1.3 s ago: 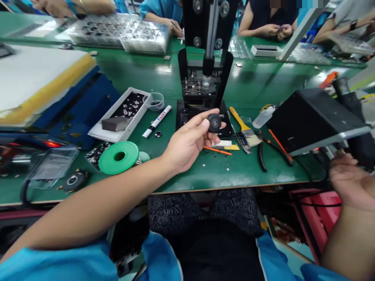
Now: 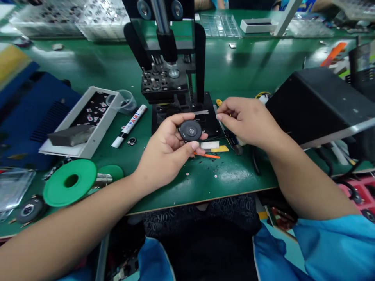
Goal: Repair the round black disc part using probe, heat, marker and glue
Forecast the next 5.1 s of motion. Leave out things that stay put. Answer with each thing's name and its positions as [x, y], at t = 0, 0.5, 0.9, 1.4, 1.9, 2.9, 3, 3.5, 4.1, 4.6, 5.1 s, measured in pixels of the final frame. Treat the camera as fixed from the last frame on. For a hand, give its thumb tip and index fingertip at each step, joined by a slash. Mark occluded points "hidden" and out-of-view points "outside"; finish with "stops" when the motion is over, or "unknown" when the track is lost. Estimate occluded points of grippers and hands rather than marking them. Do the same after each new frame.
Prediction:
thin black tweezer probe: [227, 136] hidden hidden hidden [219, 136] [231, 110] [229, 114] [231, 110] [242, 100] [232, 113] [234, 121]
left hand: [204, 143]/[193, 118] [206, 143]/[194, 122] [206, 144]/[194, 120] [206, 143]/[196, 117] [201, 140]/[190, 116] [202, 140]/[189, 117] [203, 142]/[189, 118] [205, 143]/[195, 123] [205, 143]/[196, 123] [205, 144]/[199, 112] [208, 146]/[199, 118]
right hand: [220, 117]/[218, 120] [214, 119]/[214, 124] [219, 133]/[220, 134] [224, 137]/[225, 137] [232, 139]/[226, 138] [220, 134]/[217, 129] [219, 135]/[217, 131] [222, 130]/[220, 125] [212, 119]/[223, 111] [204, 127]/[207, 124] [205, 130]/[204, 134]

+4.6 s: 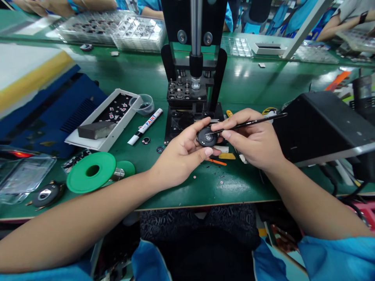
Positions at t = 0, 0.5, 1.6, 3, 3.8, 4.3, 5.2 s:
thin black tweezer probe: [247, 124] [249, 131] [250, 137] [247, 136] [249, 145] stops
left hand: [218, 149]/[213, 119] [220, 151]/[213, 125] [222, 163]/[208, 131] [227, 164]/[206, 133] [225, 164]/[204, 132] stops
right hand: [220, 134]/[222, 131] [219, 137]/[220, 140] [221, 142]/[219, 145] [220, 144]/[223, 148] [219, 149]/[218, 156] stops

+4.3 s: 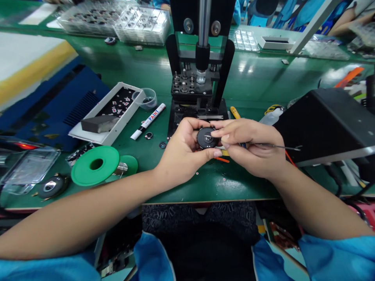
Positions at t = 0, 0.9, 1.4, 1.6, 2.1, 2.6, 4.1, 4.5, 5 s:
thin black tweezer probe: [255, 144] [255, 142] [257, 144] [255, 144] [257, 139] [254, 135] [253, 138] [257, 134] [257, 139]
left hand: [229, 160]/[207, 129] [231, 160]/[205, 129] [231, 160]/[205, 130] [231, 159]/[206, 129] [232, 160]/[207, 130] [232, 160]/[206, 131] [232, 159]/[204, 128] [221, 147]/[211, 119] [227, 154]/[208, 123]
right hand: [223, 147]/[222, 153] [222, 146]/[222, 151] [223, 146]/[224, 152] [223, 146]/[224, 152] [224, 145]/[226, 150] [225, 140]/[229, 147] [223, 142]/[226, 148] [227, 135]/[230, 142] [226, 139]/[228, 146]

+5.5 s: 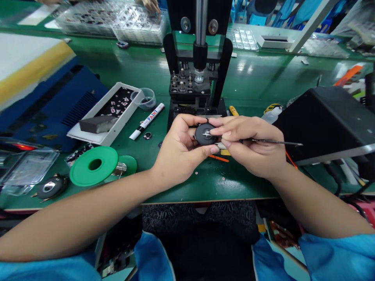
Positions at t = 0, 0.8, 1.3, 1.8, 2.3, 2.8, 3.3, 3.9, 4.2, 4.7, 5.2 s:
round black disc part: [206, 134] [204, 129] [214, 153] [215, 197] [213, 196] [212, 195] stops
thin black tweezer probe: [255, 140] [276, 109] [240, 126] hidden hidden hidden hidden [238, 138] stops
white paint marker: [148, 121] [148, 121] [148, 121] [148, 121] [143, 128] [142, 125] [194, 142] [246, 250] [251, 245] [287, 208] [249, 188]
white marker cap: [135, 135] [135, 135] [135, 135] [135, 135] [137, 135] [129, 132] [159, 135] [209, 258] [212, 252] [183, 239] [191, 223]
left hand: [228, 155]/[204, 125] [221, 144]/[201, 119] [225, 176]/[222, 147] [211, 212]/[222, 193] [206, 204]/[218, 193] [206, 213]/[223, 193] [220, 241]/[228, 215] [224, 264]/[208, 248] [222, 266]/[207, 260] [194, 250]/[194, 246] [199, 234]/[198, 223]
right hand: [223, 141]/[225, 149] [251, 102]/[246, 109] [236, 126]/[230, 122] [220, 132]/[216, 134] [150, 119]/[149, 123] [148, 120]/[149, 122] [193, 149]/[188, 146] [231, 262]/[225, 246] [234, 253]/[231, 250] [271, 204]/[263, 194] [218, 197]/[225, 191]

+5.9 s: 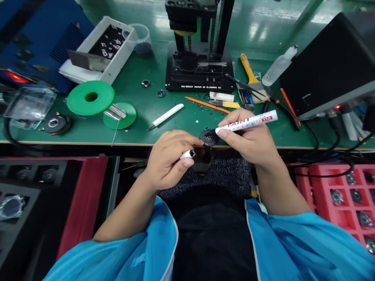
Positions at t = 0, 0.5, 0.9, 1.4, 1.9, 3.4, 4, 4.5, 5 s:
white paint marker: [244, 123] [245, 127] [247, 126] [246, 126] [244, 126] [245, 127] [249, 125] [246, 126] [252, 125]
right hand: [214, 133]/[220, 132] [216, 136]/[222, 135] [216, 136]/[223, 136] [216, 137]/[222, 136] [215, 137]/[220, 135] [217, 133]/[221, 133] [218, 131]/[223, 132] [218, 132]/[223, 133] [222, 131]/[227, 133]

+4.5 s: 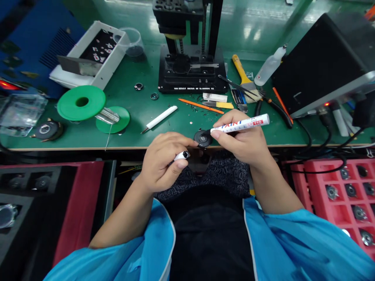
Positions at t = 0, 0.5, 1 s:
white paint marker: [238, 126] [244, 124] [246, 125]

